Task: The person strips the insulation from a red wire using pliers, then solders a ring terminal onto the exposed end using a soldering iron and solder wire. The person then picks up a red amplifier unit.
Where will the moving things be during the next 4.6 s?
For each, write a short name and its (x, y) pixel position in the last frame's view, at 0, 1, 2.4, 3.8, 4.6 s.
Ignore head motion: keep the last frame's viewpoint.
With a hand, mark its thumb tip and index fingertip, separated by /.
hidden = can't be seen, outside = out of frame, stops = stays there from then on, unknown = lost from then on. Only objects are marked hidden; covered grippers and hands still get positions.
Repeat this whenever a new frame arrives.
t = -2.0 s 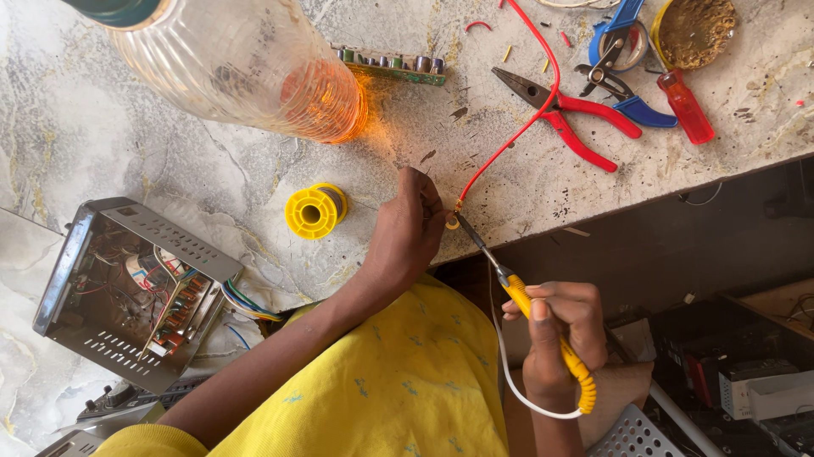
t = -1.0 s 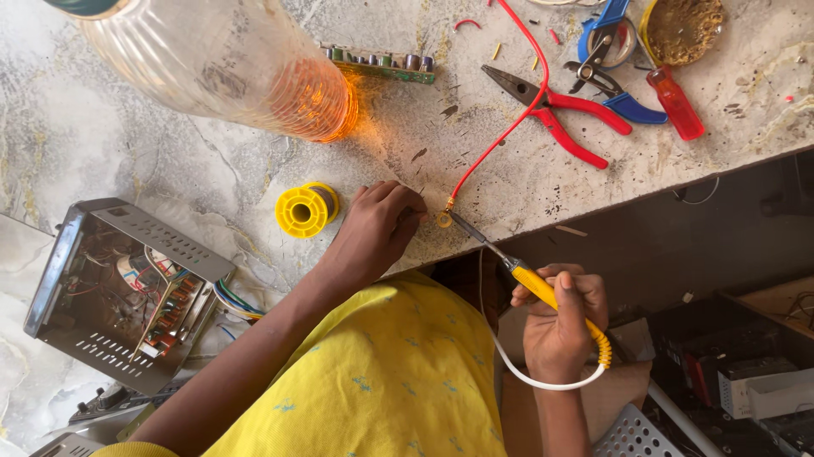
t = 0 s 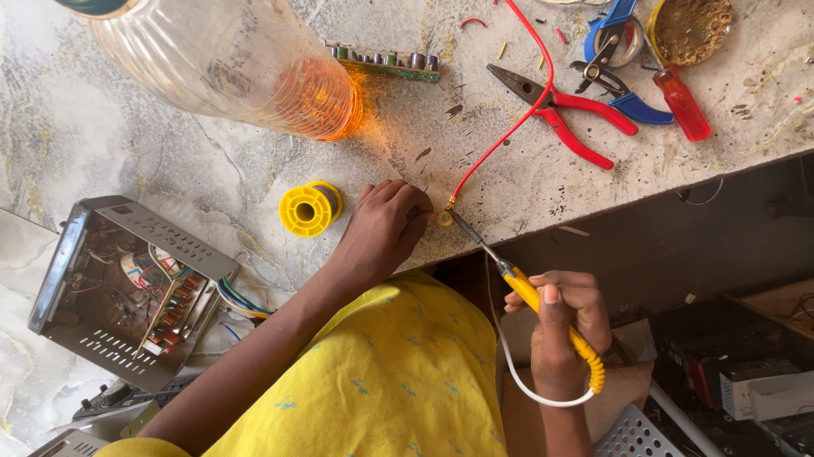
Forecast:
yellow soldering iron: (519, 283) (525, 280) (525, 278) (530, 271) (534, 271)
right hand: (549, 291)/(546, 293) (556, 288)/(555, 292) (560, 282)/(556, 286) (569, 268)/(563, 274) (573, 266)/(566, 273)

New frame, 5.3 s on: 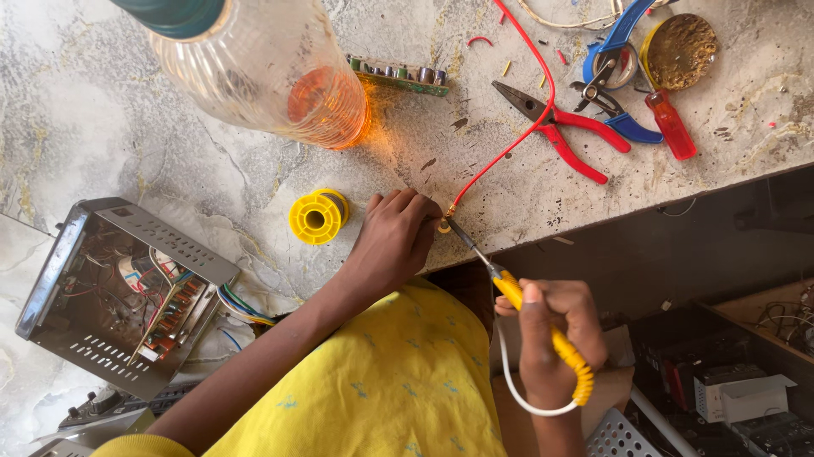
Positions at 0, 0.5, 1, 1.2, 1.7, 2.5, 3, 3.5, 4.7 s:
yellow soldering iron: (509, 287) (518, 283) (521, 294) (515, 295) (514, 291) (507, 277) (524, 272) stops
left hand: (432, 224)/(435, 217) (417, 223)/(425, 206) (423, 224)/(434, 216) (425, 222)/(434, 215) (423, 222)/(432, 214) (425, 216)/(421, 209) stops
right hand: (533, 292)/(532, 296) (554, 286)/(549, 291) (560, 301)/(553, 302) (552, 302)/(547, 302) (549, 298)/(544, 299) (533, 278)/(531, 282) (562, 268)/(557, 276) stops

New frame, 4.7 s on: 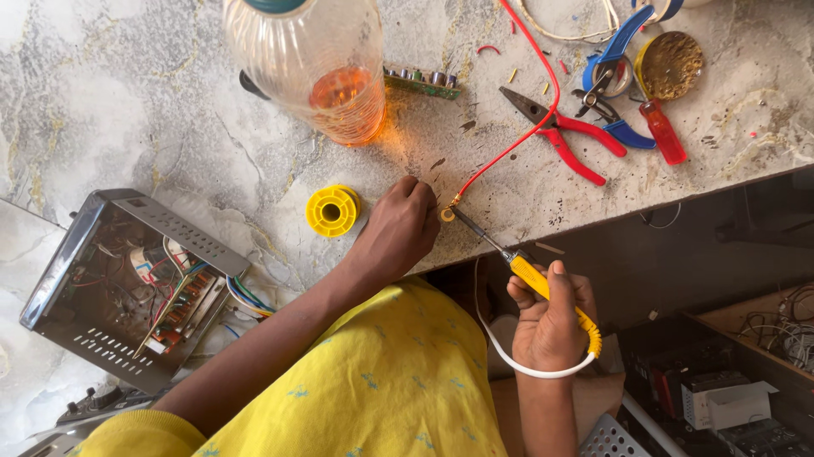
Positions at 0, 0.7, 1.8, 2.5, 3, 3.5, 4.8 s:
yellow soldering iron: (524, 270) (522, 272) (485, 288) (558, 319) (759, 389) hidden (611, 166)
red wire with ring terminal: (553, 107) (553, 107) (552, 115) (529, 66) (492, 232) (442, 291) (471, 233)
left hand: (436, 211)/(429, 206) (434, 211)/(427, 207) (487, 183)/(502, 171) (514, 148)/(513, 155) (561, 252)/(564, 243) (499, 294)/(495, 307) (479, 243)/(482, 258)
right hand: (561, 267)/(555, 274) (557, 270)/(552, 278) (498, 297)/(498, 304) (600, 353)/(587, 347) (802, 420)/(768, 400) unknown

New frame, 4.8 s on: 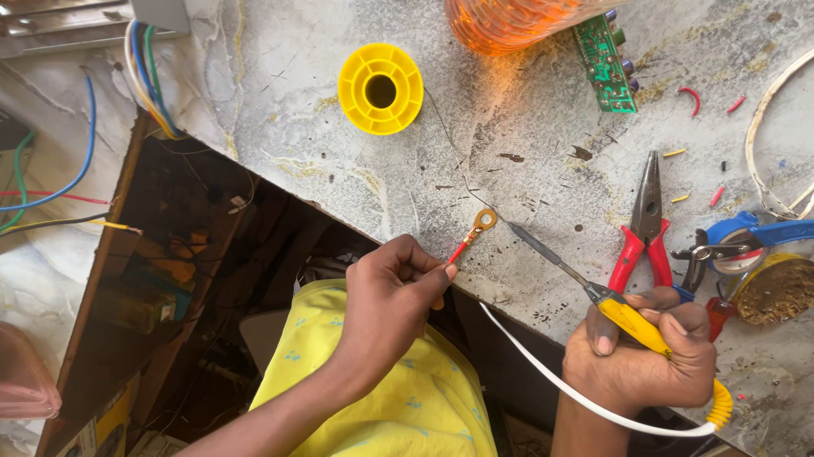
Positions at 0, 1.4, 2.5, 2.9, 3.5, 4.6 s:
yellow soldering iron: (618, 314) (606, 316) (606, 326) (603, 324) (605, 330) (596, 355)
thin solder wire: (454, 150) (454, 150) (422, 174) (421, 174) (422, 177) (424, 182)
left hand: (449, 267)/(437, 282) (453, 274)/(445, 284) (452, 248)/(451, 229) stops
right hand: (675, 329)/(665, 338) (675, 328)/(653, 337) (674, 336)/(655, 349) (669, 332)/(650, 343) (674, 342)/(659, 354) (626, 358)/(657, 361)

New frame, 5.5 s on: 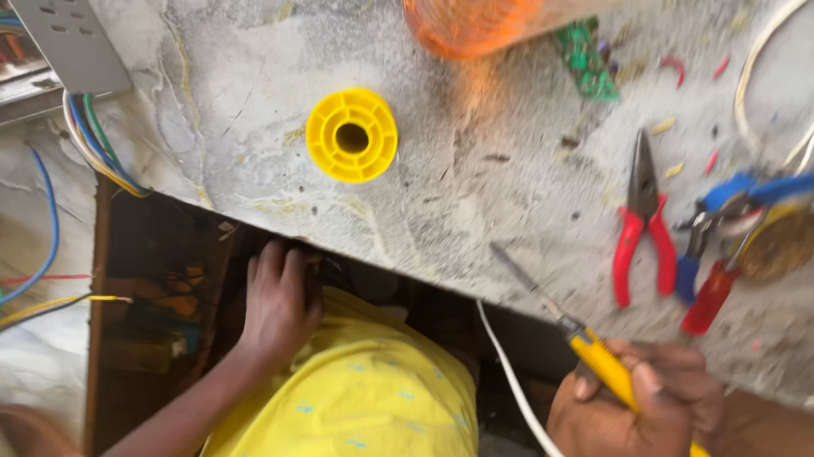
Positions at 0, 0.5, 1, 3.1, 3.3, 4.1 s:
yellow soldering iron: (591, 353) (672, 379) outside hidden hidden (606, 285)
red wire with ring terminal: hidden hidden hidden (341, 248) (390, 228) (352, 268)
left hand: (316, 278)/(310, 254) (292, 329)/(283, 320) (403, 296)/(407, 294) (501, 158)/(464, 159) (515, 139)/(487, 155) (474, 238)/(450, 235)
right hand: (650, 378)/(650, 378) (744, 385)/(721, 382) outside unknown

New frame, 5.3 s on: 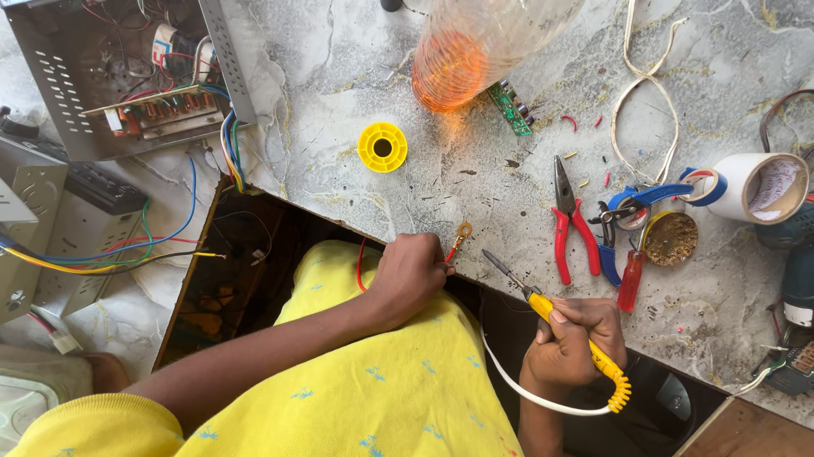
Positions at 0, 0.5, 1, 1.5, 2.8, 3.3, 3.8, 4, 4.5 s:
yellow soldering iron: (543, 306) (534, 298) (530, 293) (530, 294) (497, 268) (497, 271) (497, 275) (497, 277) (505, 294)
red wire with ring terminal: (361, 282) (360, 280) (360, 280) (360, 279) (443, 253) hidden hidden hidden (443, 260)
left hand: (451, 266)/(436, 265) (451, 267)/(435, 265) (452, 268)/(434, 264) (452, 267)/(434, 263) (432, 249)/(430, 226) (436, 219)/(428, 210) (443, 226)/(438, 209) (434, 265)/(433, 233) (437, 243)/(432, 237)
right hand: (561, 316)/(565, 313) (555, 310)/(558, 304) (552, 303)/(556, 299) (553, 307)/(554, 302) (508, 242)/(504, 251) unknown

